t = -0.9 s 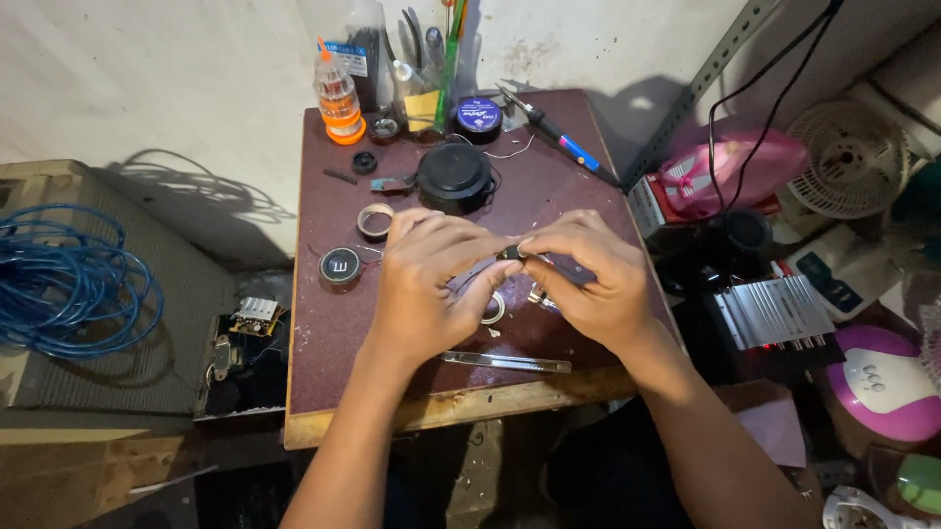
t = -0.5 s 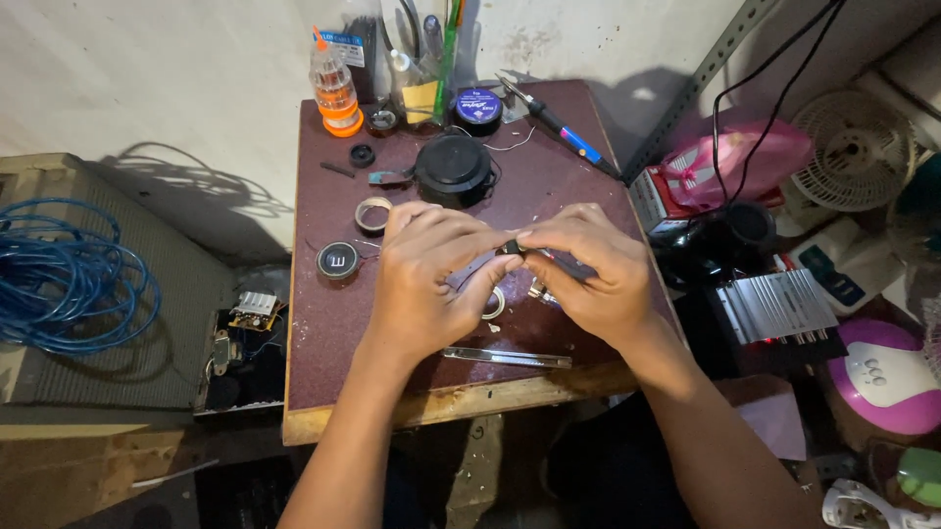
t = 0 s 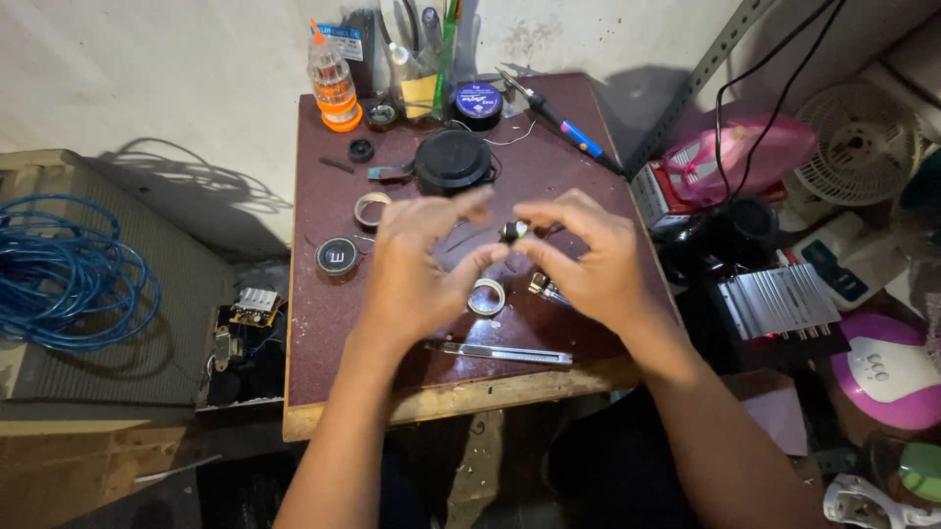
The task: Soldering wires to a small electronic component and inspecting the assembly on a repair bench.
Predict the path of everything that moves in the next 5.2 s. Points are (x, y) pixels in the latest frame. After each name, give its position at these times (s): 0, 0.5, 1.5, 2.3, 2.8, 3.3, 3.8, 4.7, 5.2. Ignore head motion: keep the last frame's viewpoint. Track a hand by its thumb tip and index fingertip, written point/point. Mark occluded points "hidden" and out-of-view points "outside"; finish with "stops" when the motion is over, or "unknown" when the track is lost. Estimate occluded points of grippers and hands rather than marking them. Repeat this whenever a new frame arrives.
blue and black soldering iron: (560, 125) (560, 125) (560, 125) (560, 125) (560, 125) (560, 125) (559, 120) (612, 124) (647, 151)
left hand: (507, 253)/(494, 195) (460, 225)/(459, 192) (493, 237)/(506, 164) (502, 244)/(509, 176) (491, 229)/(501, 182) (490, 218)/(502, 206) (504, 214)/(489, 195) (603, 153)/(574, 136) (652, 133)/(644, 180)
right hand: (514, 239)/(518, 213) (509, 226)/(509, 204) (561, 244)/(552, 225) (553, 243)/(543, 229) (516, 225)/(508, 211) (516, 223)/(506, 210) (542, 127)/(564, 107) (605, 135)/(613, 114) (634, 237)/(630, 229)

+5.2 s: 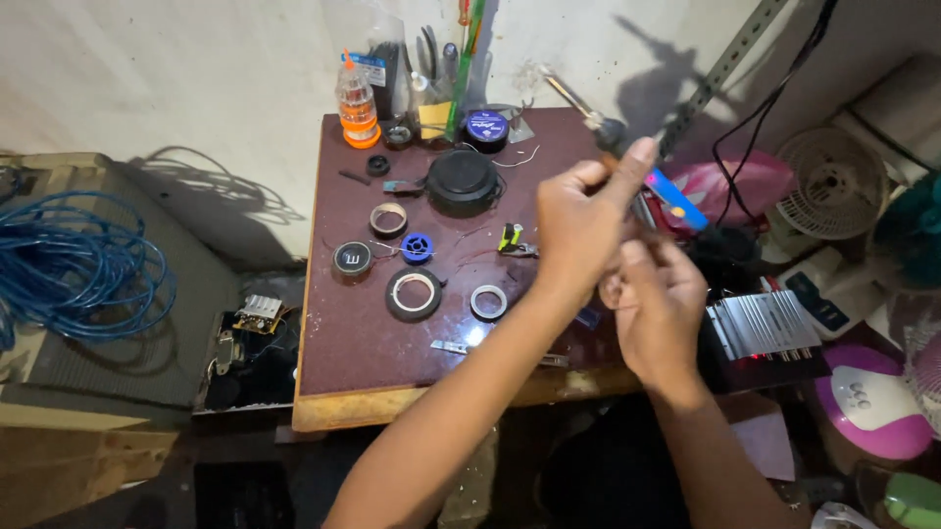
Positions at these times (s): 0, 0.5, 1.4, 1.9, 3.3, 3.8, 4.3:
blue and black soldering iron: (640, 169) (658, 188) (589, 253) (579, 264) (572, 280) (592, 282) (595, 281)
left hand: (644, 154)/(637, 195) (653, 214)/(636, 195) (494, 230)/(499, 221) stops
right hand: (627, 245)/(624, 239) (698, 201)/(672, 168) (577, 247)/(576, 226) (568, 259)/(562, 246) (557, 268)/(556, 259) (581, 274)/(577, 260) (583, 271)/(582, 253)

